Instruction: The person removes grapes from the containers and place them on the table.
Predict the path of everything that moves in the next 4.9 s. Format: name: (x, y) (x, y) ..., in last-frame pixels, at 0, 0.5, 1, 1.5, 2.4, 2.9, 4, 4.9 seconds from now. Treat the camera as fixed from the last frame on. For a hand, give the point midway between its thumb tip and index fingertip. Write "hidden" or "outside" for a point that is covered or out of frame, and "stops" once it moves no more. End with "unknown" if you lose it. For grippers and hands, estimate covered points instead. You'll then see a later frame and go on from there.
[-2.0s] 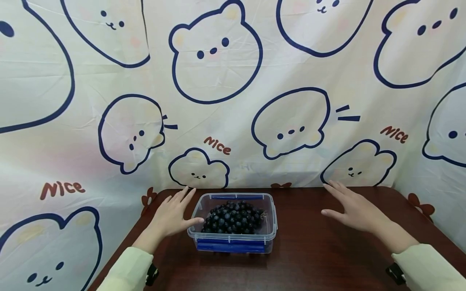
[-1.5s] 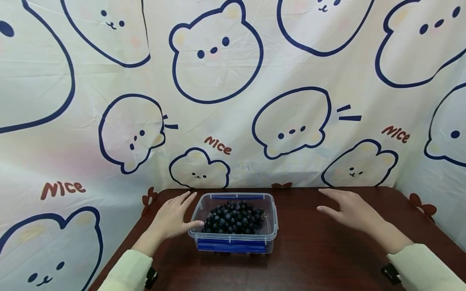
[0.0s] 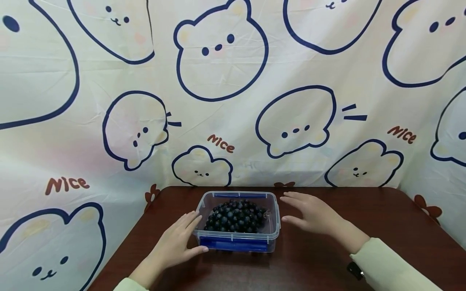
right hand: (278, 209) (262, 207) (250, 208) (237, 214) (228, 218) (226, 219) (226, 217) (224, 214)

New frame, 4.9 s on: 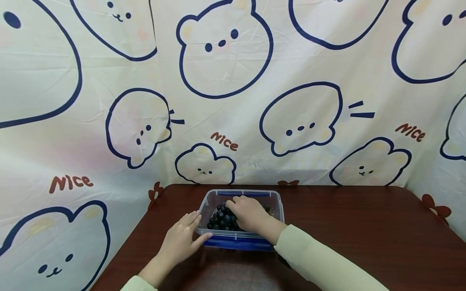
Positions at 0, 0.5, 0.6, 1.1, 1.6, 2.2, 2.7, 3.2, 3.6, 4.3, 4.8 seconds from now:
blue-black grape bunch: (233, 214) (233, 215) (233, 215) (233, 215) (234, 215) (236, 212) (240, 207) (245, 203) (248, 199) (256, 190) (265, 181)
right hand: (228, 212) (223, 209) (224, 208) (222, 209) (223, 209) (228, 204) (232, 199) (236, 193) (240, 188) (251, 176) (260, 169)

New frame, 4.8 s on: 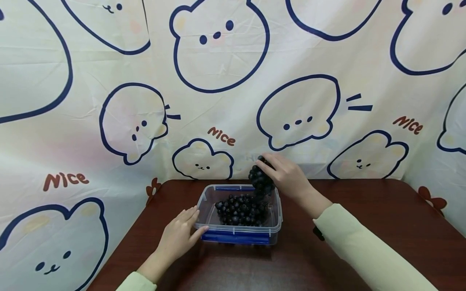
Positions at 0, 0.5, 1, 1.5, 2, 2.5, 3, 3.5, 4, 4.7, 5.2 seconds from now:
blue-black grape bunch: (262, 176) (279, 166) (296, 163) (297, 166) (294, 172) (289, 180) (290, 185) (293, 186) (296, 187) (300, 188) (302, 189)
right hand: (258, 164) (274, 152) (292, 150) (297, 155) (295, 161) (292, 167) (294, 171) (298, 175) (303, 176) (309, 181) (312, 185)

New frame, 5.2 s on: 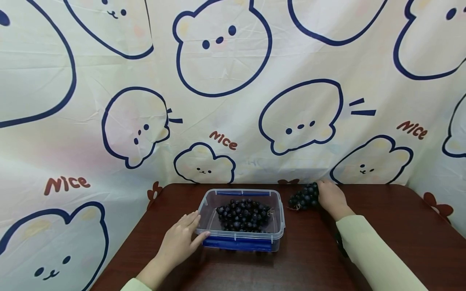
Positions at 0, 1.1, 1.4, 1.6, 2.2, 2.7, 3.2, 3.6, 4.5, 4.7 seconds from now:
right hand: (315, 190) (314, 191) (315, 190) (317, 190) (314, 186) (306, 181) (295, 179) (278, 184) (241, 200) (238, 204)

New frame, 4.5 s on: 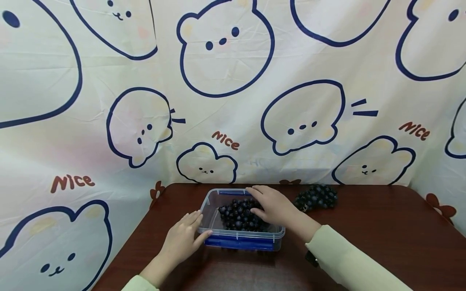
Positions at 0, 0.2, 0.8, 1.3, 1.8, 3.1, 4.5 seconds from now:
right hand: (244, 200) (240, 204) (238, 208) (236, 209) stops

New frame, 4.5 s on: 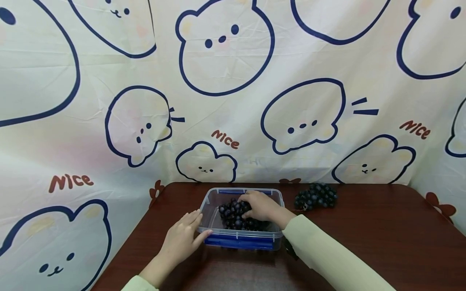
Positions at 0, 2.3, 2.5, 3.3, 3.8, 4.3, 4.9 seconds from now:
dark purple grape bunch: (240, 210) (242, 202) (242, 201) (246, 197) (249, 194) (254, 190) (261, 183)
right hand: (234, 211) (241, 194) (242, 191) (248, 187) (253, 183) (257, 182) (265, 173)

